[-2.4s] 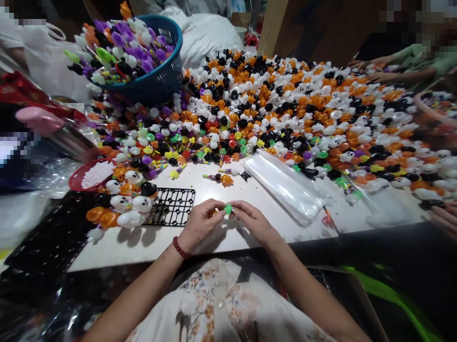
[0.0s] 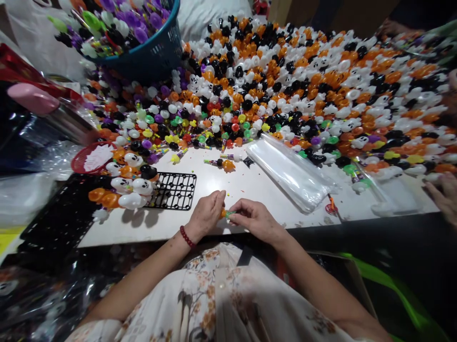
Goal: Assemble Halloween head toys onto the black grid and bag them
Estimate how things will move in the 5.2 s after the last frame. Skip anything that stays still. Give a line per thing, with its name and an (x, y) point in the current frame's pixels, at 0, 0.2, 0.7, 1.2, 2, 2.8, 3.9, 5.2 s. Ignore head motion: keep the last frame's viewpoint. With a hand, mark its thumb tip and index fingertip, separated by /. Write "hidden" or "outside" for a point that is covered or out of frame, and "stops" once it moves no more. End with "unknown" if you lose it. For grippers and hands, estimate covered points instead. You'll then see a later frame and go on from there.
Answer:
orange pumpkin toy with green collar: (226, 215) (228, 216) (228, 223) (227, 198) (220, 195) stops
toy stick with white collar: hidden hidden hidden hidden (249, 154) (262, 195) (254, 191) (259, 183)
left hand: (226, 194)/(223, 208) (227, 194)/(224, 209) (233, 204)/(226, 218) (222, 195)/(226, 195) (207, 162)/(209, 163) (225, 146)/(222, 138) (225, 169)/(224, 169) (238, 140)/(239, 136)
right hand: (229, 217)/(230, 216) (230, 219)/(230, 217) (227, 226)/(232, 220) (227, 205)/(224, 197) (249, 160)/(246, 157) (253, 197)/(258, 203) (252, 186)/(250, 189) (264, 187)/(260, 184)

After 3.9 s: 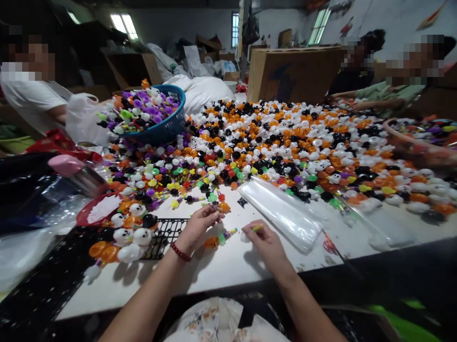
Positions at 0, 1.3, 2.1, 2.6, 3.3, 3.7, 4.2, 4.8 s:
orange pumpkin toy with black collar: (222, 207) (222, 207) (222, 207) (222, 207) (222, 207) (223, 206) (224, 223) (226, 227)
toy stick with white collar: (248, 234) (254, 224) (253, 222) (255, 216) (250, 230) (253, 214) hidden hidden
white ghost head: hidden hidden (243, 170) (243, 187) (244, 226) (247, 208) hidden hidden
toy stick with red collar: hidden hidden hidden hidden hidden (222, 197) (223, 197) (239, 206)
left hand: (221, 213)/(220, 213) (232, 185)/(233, 180) (248, 172)/(246, 166) unknown
right hand: (246, 229)/(246, 231) (258, 228)/(256, 225) (256, 226)/(251, 227) (258, 222)/(254, 221) (251, 235)/(247, 241) (257, 215)/(252, 215) (221, 199)/(218, 198) (237, 209)/(236, 208)

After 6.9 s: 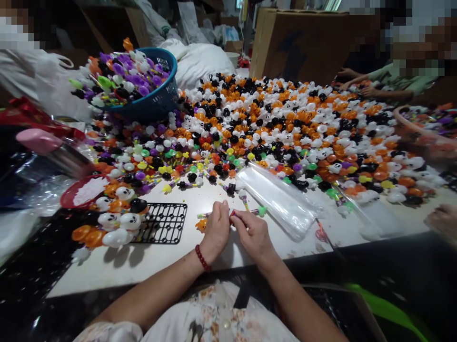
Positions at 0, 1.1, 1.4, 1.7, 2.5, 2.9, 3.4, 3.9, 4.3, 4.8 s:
white skull head: (226, 212) (228, 202) (228, 202) hidden hidden hidden hidden hidden hidden hidden
black toy head: hidden hidden (187, 170) (211, 191) (225, 205) (225, 206) (229, 211) (237, 194) hidden hidden
toy stick with black collar: hidden hidden hidden (186, 189) (186, 189) (186, 189) (186, 189) (186, 188) (222, 190) (247, 199)
left hand: (226, 204)/(227, 215) (202, 178)/(201, 177) (196, 176)/(193, 170) (214, 181)/(215, 187) (222, 192)/(224, 202) (218, 194)/(225, 204) (225, 202)/(228, 212) (189, 191)/(190, 187) (228, 193)/(230, 197) (211, 157)/(210, 155)
right hand: (234, 218)/(228, 218) (236, 204)/(231, 186) (235, 210)/(236, 190) (234, 211)/(230, 199) (235, 215)/(234, 211) (234, 216)/(236, 217) (233, 218)/(231, 223) (240, 197)/(240, 189) (231, 198)/(226, 185) (248, 207)/(247, 195)

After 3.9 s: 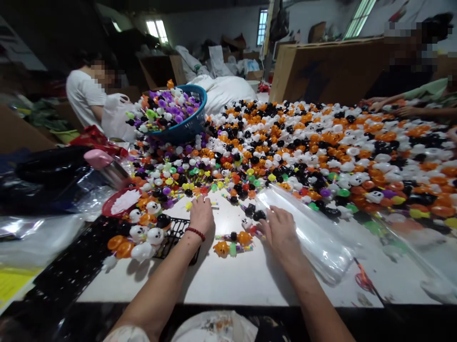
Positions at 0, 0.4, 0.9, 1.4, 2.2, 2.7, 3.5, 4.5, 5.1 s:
toy stick with black collar: (207, 204) (244, 210) (269, 224) (257, 224) (253, 233) (250, 235) (290, 212) stops
white ghost head: hidden hidden hidden (229, 185) (242, 227) (247, 233) (281, 203) stops
toy stick with white round collar: hidden hidden hidden hidden hidden hidden hidden (282, 226) (264, 227)
left hand: (210, 207)/(211, 203) (250, 215)/(251, 219) (232, 175)/(231, 172) (229, 182)/(230, 178) (244, 215)/(245, 226) (244, 216)/(247, 230) (244, 192)/(240, 192) (264, 181)/(261, 179) (254, 202)/(255, 217)
right hand: (263, 219)/(262, 211) (252, 220)/(247, 205) (271, 232)/(270, 219) (263, 231)/(257, 217) (261, 240)/(255, 229) (257, 239)/(250, 236) (257, 224)/(257, 205) (284, 236)/(287, 216) (271, 236)/(264, 224)

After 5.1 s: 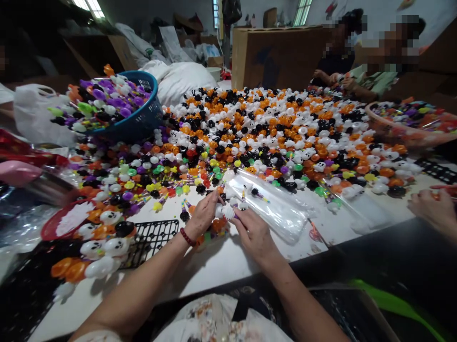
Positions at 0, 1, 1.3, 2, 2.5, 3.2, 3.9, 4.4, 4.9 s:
toy stick with white round collar: (229, 213) (238, 204) hidden hidden hidden hidden hidden hidden hidden
black head toy with orange collar: hidden hidden (200, 191) (172, 252) (167, 266) (173, 283) (176, 273) (182, 254) (160, 239)
left hand: (218, 191)/(222, 205) (203, 189)/(206, 187) (201, 194)/(202, 190) (158, 238)/(176, 242) (148, 256)/(169, 260) (164, 267)/(174, 286) (158, 266)/(160, 266) (134, 280)/(142, 271) (58, 253)/(74, 232)
right hand: (236, 219)/(230, 209) (245, 207)/(241, 198) (225, 202)/(219, 192) (190, 211)/(191, 208) (177, 238)/(184, 234) (164, 301)/(175, 289) (174, 289)/(175, 293) (172, 274)/(177, 278) (149, 257)/(153, 255)

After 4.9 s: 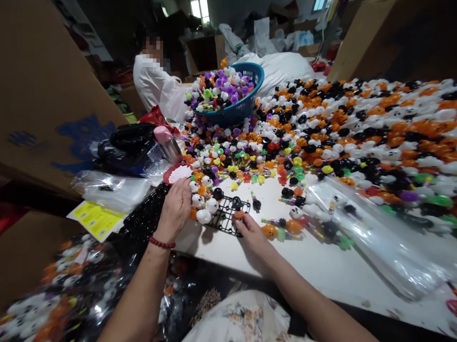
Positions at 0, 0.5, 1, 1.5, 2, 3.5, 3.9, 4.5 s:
black head toy with orange collar: (238, 211) (246, 209) (233, 202) (245, 226) (245, 226) (244, 226) (240, 203) (238, 199)
left hand: (190, 190)/(193, 180) (201, 203)/(205, 190) (221, 203)/(227, 192) (226, 212)/(230, 198) (226, 221)/(229, 212) (223, 214)/(226, 207) stops
right hand: (235, 221)/(234, 221) (252, 219)/(247, 222) (235, 195)/(235, 195) (259, 192)/(257, 190) (231, 202)/(228, 202) (240, 221)/(235, 218) (248, 210)/(245, 210) (232, 215)/(233, 217)

